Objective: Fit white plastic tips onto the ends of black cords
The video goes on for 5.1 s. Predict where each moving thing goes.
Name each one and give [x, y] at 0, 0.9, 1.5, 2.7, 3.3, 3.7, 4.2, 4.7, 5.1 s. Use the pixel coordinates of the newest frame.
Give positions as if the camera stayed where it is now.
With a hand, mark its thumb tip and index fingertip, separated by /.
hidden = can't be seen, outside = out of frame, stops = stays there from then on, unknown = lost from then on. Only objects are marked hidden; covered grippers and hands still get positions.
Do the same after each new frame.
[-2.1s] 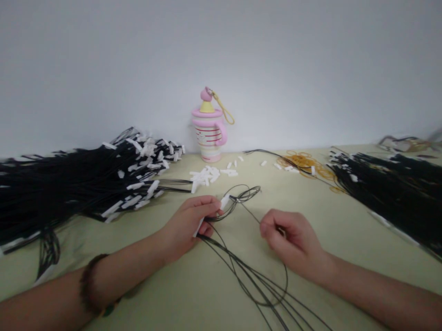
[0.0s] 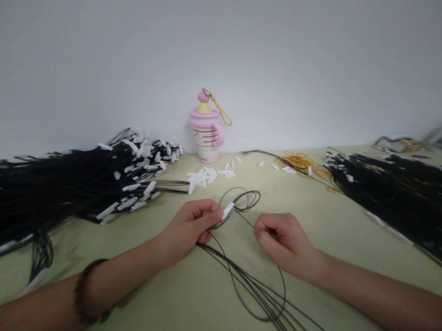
bunch of black cords: [225, 259] [226, 279] [228, 281] [228, 281] [227, 279] [229, 279] stops
white plastic tip: [228, 211] [239, 234] [241, 235] [240, 234] [239, 233] [240, 232] [240, 228] [240, 230] [241, 232]
left hand: [225, 213]/[219, 224] [236, 235]/[226, 246] [235, 236]/[225, 248] [236, 235]/[227, 247] [234, 234]/[226, 246] [237, 233]/[228, 245] stops
right hand: [262, 233]/[267, 247] [255, 248]/[252, 252] [257, 250]/[256, 254] [255, 246]/[254, 252] [253, 244]/[246, 245] [254, 243]/[250, 247] [252, 238]/[250, 245] [251, 240]/[248, 246] [250, 242]/[250, 249]

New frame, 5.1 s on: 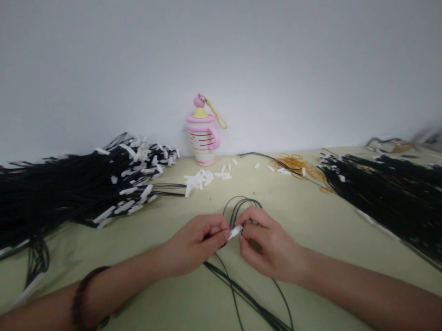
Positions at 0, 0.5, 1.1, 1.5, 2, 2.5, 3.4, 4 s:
bunch of black cords: [227, 279] [229, 291] [222, 305] [233, 296] [229, 285] [225, 263] [221, 267] [221, 276]
white plastic tip: [235, 232] [234, 236] [229, 246] [231, 238] [231, 228] [223, 212] [224, 212] [224, 222]
left hand: [232, 233]/[224, 243] [228, 240]/[222, 252] [224, 247]/[217, 259] [228, 238]/[224, 246] [229, 234]/[224, 241] [222, 218]/[221, 226] [221, 221]/[217, 222] [222, 224]/[219, 224]
right hand: [244, 241]/[244, 248] [247, 249]/[247, 253] [246, 257]/[239, 253] [248, 250]/[243, 245] [249, 246]/[240, 239] [253, 231]/[247, 223] [238, 233]/[250, 242] [237, 236]/[246, 244]

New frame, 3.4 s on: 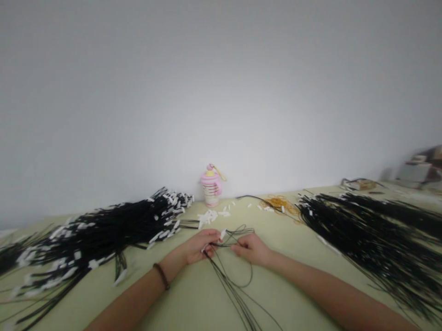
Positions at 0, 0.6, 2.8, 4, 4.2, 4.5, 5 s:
bunch of black cords: [221, 271] [221, 279] [222, 279] [223, 281] [224, 287] [222, 287] [227, 288]
white plastic tip: [223, 234] [223, 242] [220, 237] [219, 239] [219, 242] [221, 243] [224, 244]

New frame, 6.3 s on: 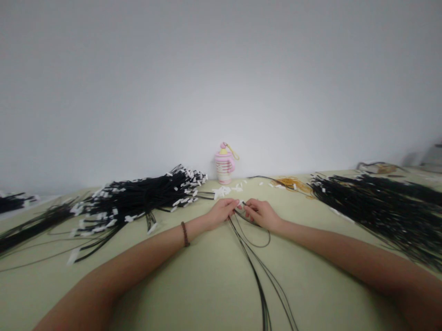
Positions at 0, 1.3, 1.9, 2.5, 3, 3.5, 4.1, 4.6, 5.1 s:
bunch of black cords: [240, 239] [233, 251] [249, 244] [249, 242] [250, 238] [250, 239] [248, 238] [251, 237] [246, 236]
white plastic tip: [240, 204] [245, 220] [238, 208] stops
left hand: [239, 201]/[241, 209] [246, 222]/[240, 225] [239, 206]/[236, 213] stops
right hand: [245, 208]/[245, 212] [251, 211]/[244, 199] [233, 228]/[239, 235] [237, 226]/[245, 232] [241, 220]/[239, 227] [236, 232]/[236, 239] [236, 231]/[240, 233] [235, 226]/[241, 234] [266, 180]/[265, 183]

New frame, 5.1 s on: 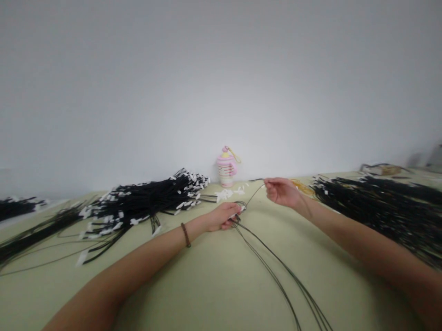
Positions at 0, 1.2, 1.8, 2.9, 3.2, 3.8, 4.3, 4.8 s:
left hand: [244, 208]/[241, 214] [237, 201]/[237, 210] [238, 201]/[237, 212] [238, 201]/[237, 212] [238, 202]/[237, 212] [239, 201]/[237, 212] [239, 202]/[237, 212] [241, 205]/[240, 216]
right hand: [268, 183]/[266, 185] [250, 219]/[257, 225] [250, 222]/[256, 227] [249, 222]/[255, 228] stops

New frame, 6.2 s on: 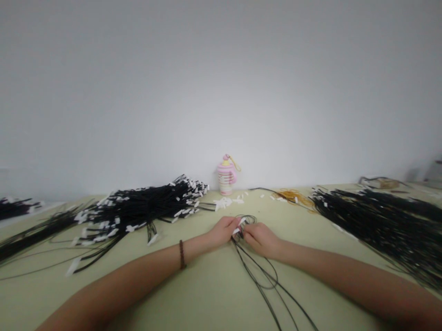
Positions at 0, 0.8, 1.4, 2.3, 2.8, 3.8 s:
bunch of black cords: [247, 257] [246, 255] [241, 246] [236, 248] [240, 249] [243, 250]
white plastic tip: [242, 222] [242, 221] [237, 212] [238, 218] stops
left hand: [242, 218]/[239, 233] [242, 218]/[240, 233] [236, 207]/[236, 220] [240, 216]/[232, 229] [238, 214]/[232, 226] [240, 215]/[236, 228]
right hand: [245, 234]/[246, 240] [243, 233]/[242, 237] [247, 243]/[245, 245] [253, 211]/[250, 206] [238, 241]/[240, 246] [257, 221]/[253, 224]

